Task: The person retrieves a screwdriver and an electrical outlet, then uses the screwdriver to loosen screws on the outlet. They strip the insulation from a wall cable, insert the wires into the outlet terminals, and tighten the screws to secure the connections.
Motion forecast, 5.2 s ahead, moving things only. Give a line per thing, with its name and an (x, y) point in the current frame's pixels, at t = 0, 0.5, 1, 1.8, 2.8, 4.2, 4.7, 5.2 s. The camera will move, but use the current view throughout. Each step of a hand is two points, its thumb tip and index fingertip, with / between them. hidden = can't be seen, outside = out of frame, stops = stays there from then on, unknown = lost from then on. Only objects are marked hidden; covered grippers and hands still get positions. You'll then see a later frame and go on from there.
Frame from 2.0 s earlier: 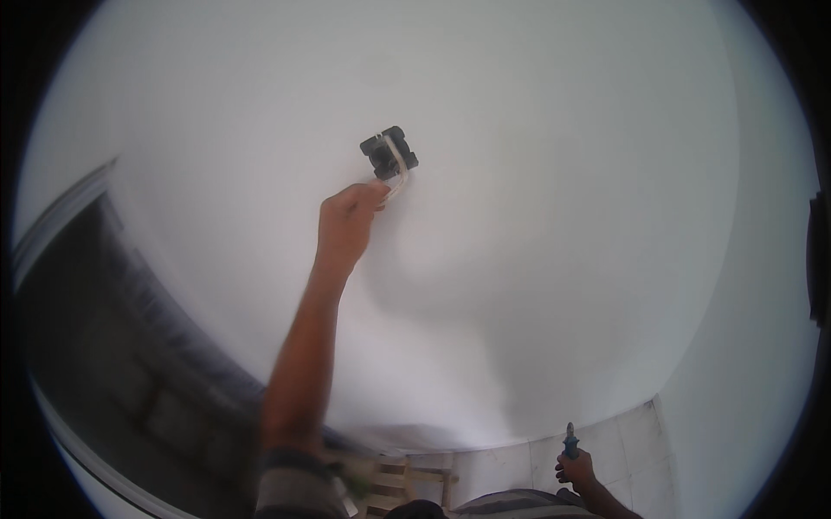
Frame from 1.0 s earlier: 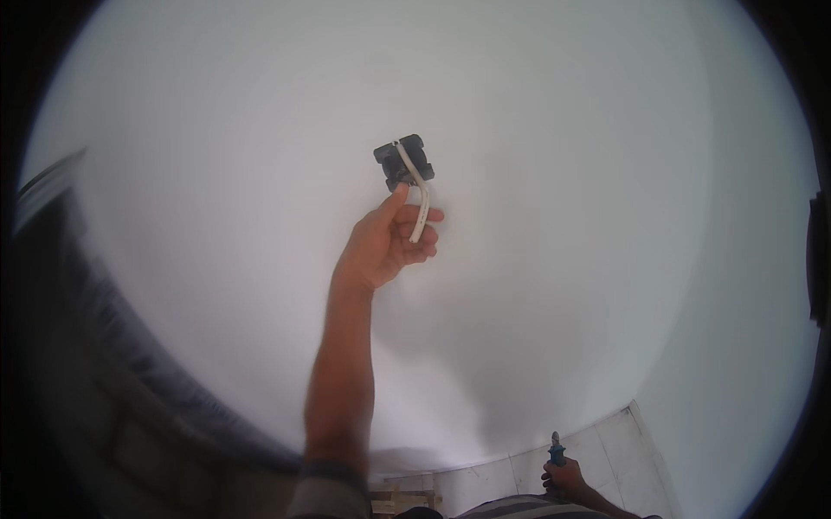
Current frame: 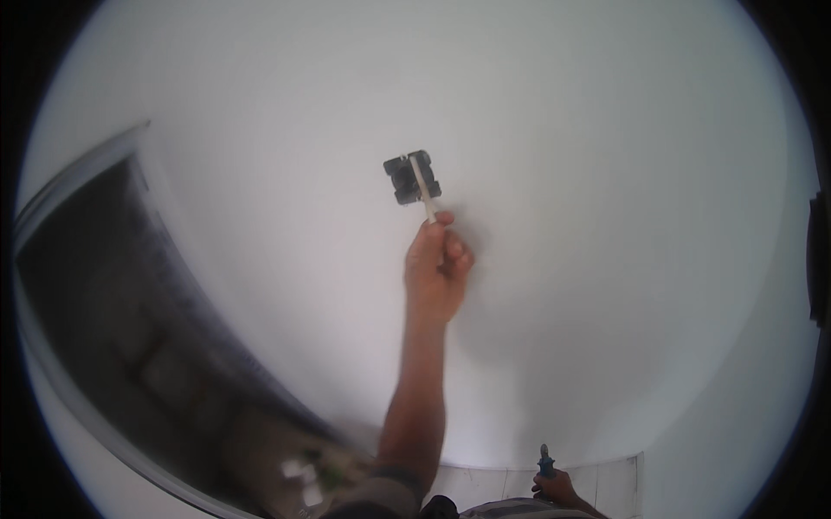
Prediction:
white electrical cable: (427, 201) (429, 209) (416, 199) (411, 198) (397, 182) (393, 160) stops
blue-handled cutting pliers: (545, 467) (552, 460) (551, 453) (541, 450) (518, 435) (432, 214) (430, 213) (421, 221)
left hand: (427, 222)/(447, 211) (424, 187)/(427, 198) (400, 192)/(415, 179) (414, 172)/(411, 194) (381, 191)/(368, 193) (384, 166)/(371, 144) (386, 166)/(372, 143) (383, 168)/(373, 151)
right hand: (535, 478)/(537, 479) (541, 471)/(542, 472) (540, 464)/(540, 465) (534, 463)/(535, 462) (513, 446)/(508, 440) (424, 221)/(429, 235) (424, 212)/(430, 229) (413, 219)/(409, 230)

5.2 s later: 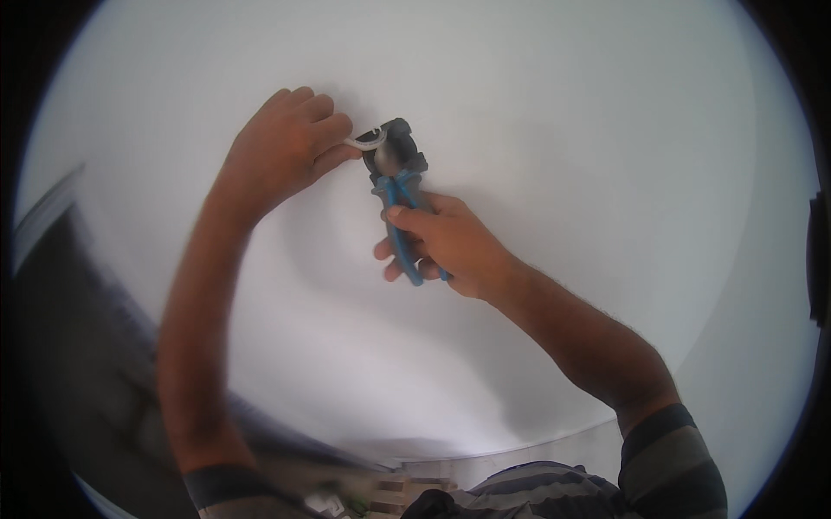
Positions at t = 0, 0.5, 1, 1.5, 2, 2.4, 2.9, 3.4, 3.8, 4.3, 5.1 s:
white electrical cable: (356, 144) (345, 144) (339, 145) (358, 175) (406, 172) (462, 143) (509, 141) (527, 133) (510, 127) (517, 134) (466, 159)
blue-handled cutting pliers: (403, 208) (383, 212) (367, 216) (508, 400) (560, 432) (602, 391) (447, 123) (441, 117) (419, 116) (453, 109) (441, 124)
left hand: (347, 152)/(332, 133) (357, 144)/(325, 158) (361, 142)/(325, 165) (370, 148)/(393, 178) (393, 157)/(409, 148) (419, 142)/(426, 131) (452, 151)/(437, 123) (466, 147)/(432, 120) (453, 134)/(401, 119) (457, 155)/(429, 128) (425, 191)/(427, 144)
right hand: (395, 206)/(389, 221) (372, 212)/(360, 221) (362, 198)/(345, 219) (505, 431)/(489, 405) (559, 443)/(547, 443) (601, 404)/(603, 390) (466, 149)/(461, 120) (482, 138)/(469, 102) (462, 133)/(432, 109) (463, 125)/(492, 110) (459, 139)/(493, 125)

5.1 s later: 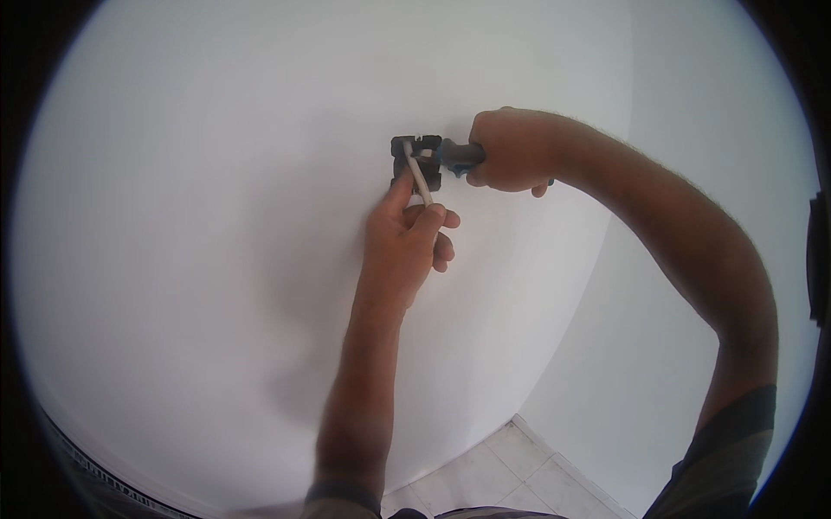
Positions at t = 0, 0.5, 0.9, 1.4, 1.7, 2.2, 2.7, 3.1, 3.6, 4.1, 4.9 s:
white electrical cable: (425, 191) (423, 191) (395, 186) (393, 186) (398, 191) (386, 193) (434, 147) stops
blue-handled cutting pliers: (464, 157) (467, 164) (462, 179) (454, 172) (459, 171) (447, 246) (471, 393) (419, 466) outside outside outside
left hand: (438, 206)/(427, 168) (437, 205)/(435, 173) (388, 206)/(386, 208) (374, 206)/(377, 217) (380, 212)/(381, 223) (377, 203)/(388, 218) (404, 341)/(391, 356) (417, 456)/(407, 467) outside outside outside
right hand: (484, 173)/(502, 171) (468, 188)/(497, 190) (469, 202)/(480, 201) (464, 195)/(479, 198) (462, 193)/(488, 202) (441, 235)/(448, 270) (468, 397)/(461, 401) (436, 474)/(418, 469) (438, 459)/(432, 451) (455, 457)/(459, 456) (448, 473)/(452, 473)

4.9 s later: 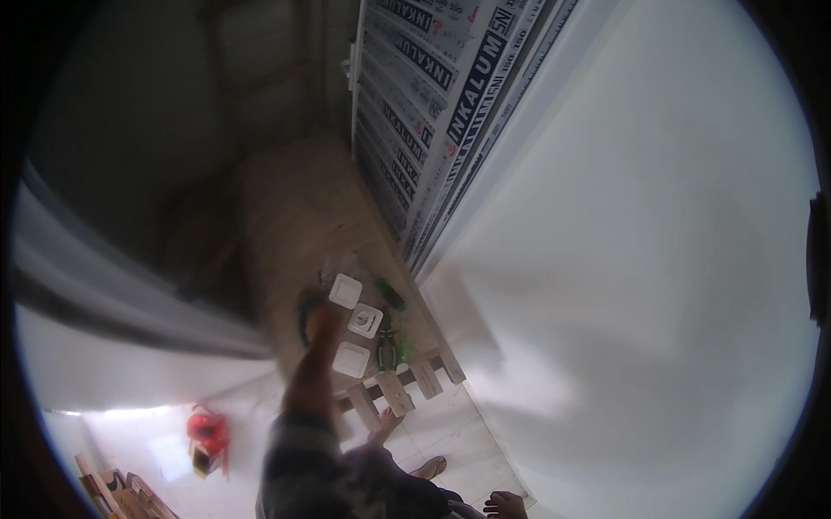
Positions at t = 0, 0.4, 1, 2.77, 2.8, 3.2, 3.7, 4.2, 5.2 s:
dark utility knife: (322, 284) (317, 296) (625, 464) hidden hidden hidden hidden hidden hidden
left hand: (339, 315)/(327, 313) (329, 311)/(311, 295) (596, 499)/(621, 475) unknown
right hand: (493, 494)/(489, 493) (487, 485)/(487, 481) (616, 482)/(624, 464) unknown

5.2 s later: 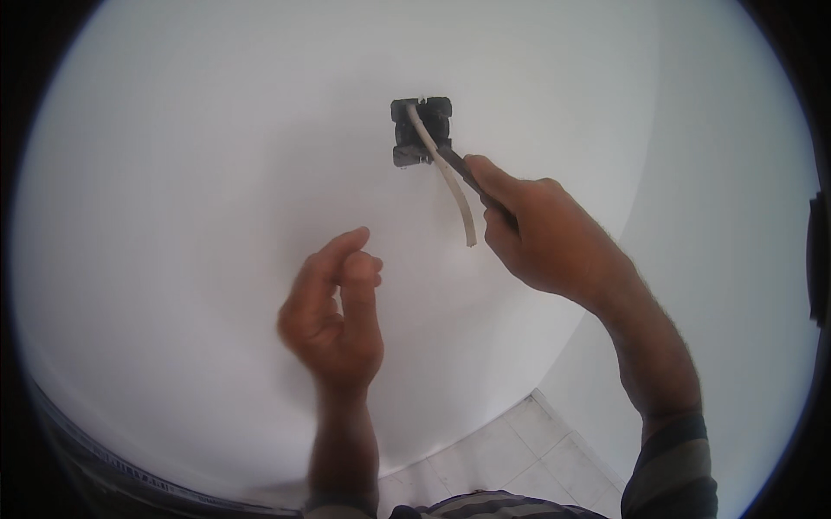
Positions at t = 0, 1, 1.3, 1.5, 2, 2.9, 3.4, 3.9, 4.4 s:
white electrical cable: (448, 173) (450, 183) (443, 186) (444, 187) (439, 175) (447, 181) (448, 182) (452, 210) (455, 204)
dark utility knife: (482, 189) (485, 218) (483, 215) (483, 213) (488, 224) (500, 226) (503, 241) (499, 245) (505, 259)
left hand: (358, 257)/(362, 237) (435, 159)/(454, 145) (420, 168)/(434, 163) (423, 171)/(428, 163) (423, 168)/(429, 155) (429, 172)/(436, 160) (436, 179)/(440, 166) (433, 193)/(436, 184) (446, 200)/(445, 189)
right hand: (501, 211)/(479, 172) (507, 250)/(493, 203) (506, 248)/(485, 198) (507, 248)/(489, 201) (513, 251)/(490, 203) (524, 254)/(499, 206) (523, 268)/(502, 222) (518, 276)/(504, 230) (524, 287)/(507, 235)

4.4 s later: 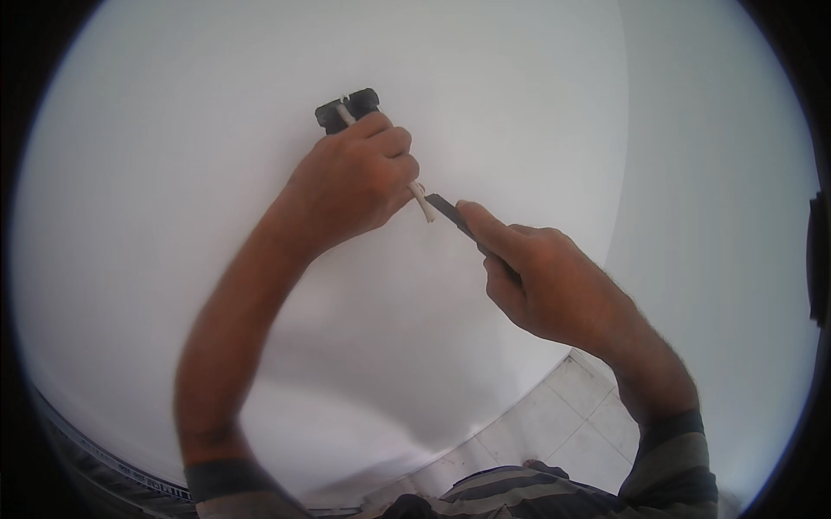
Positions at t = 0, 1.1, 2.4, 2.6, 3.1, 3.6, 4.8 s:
white electrical cable: (414, 188) (392, 160) (378, 158) (379, 162) (378, 163) (373, 167) (385, 157)
dark utility knife: (471, 234) (544, 272) (446, 182) (447, 182) (446, 191) (424, 187) (457, 222)
left hand: (404, 187)/(398, 177) (400, 162)/(394, 145) (400, 202)/(407, 193) (398, 206)/(405, 189) (406, 210)/(401, 212) (400, 220)/(400, 200) (407, 182)/(408, 185)
right hand: (498, 259)/(469, 209) (538, 308)/(530, 281) (420, 208)/(439, 216) (421, 210)/(430, 215) (417, 218)/(424, 223) (406, 224)/(425, 216) (462, 237)/(476, 248)

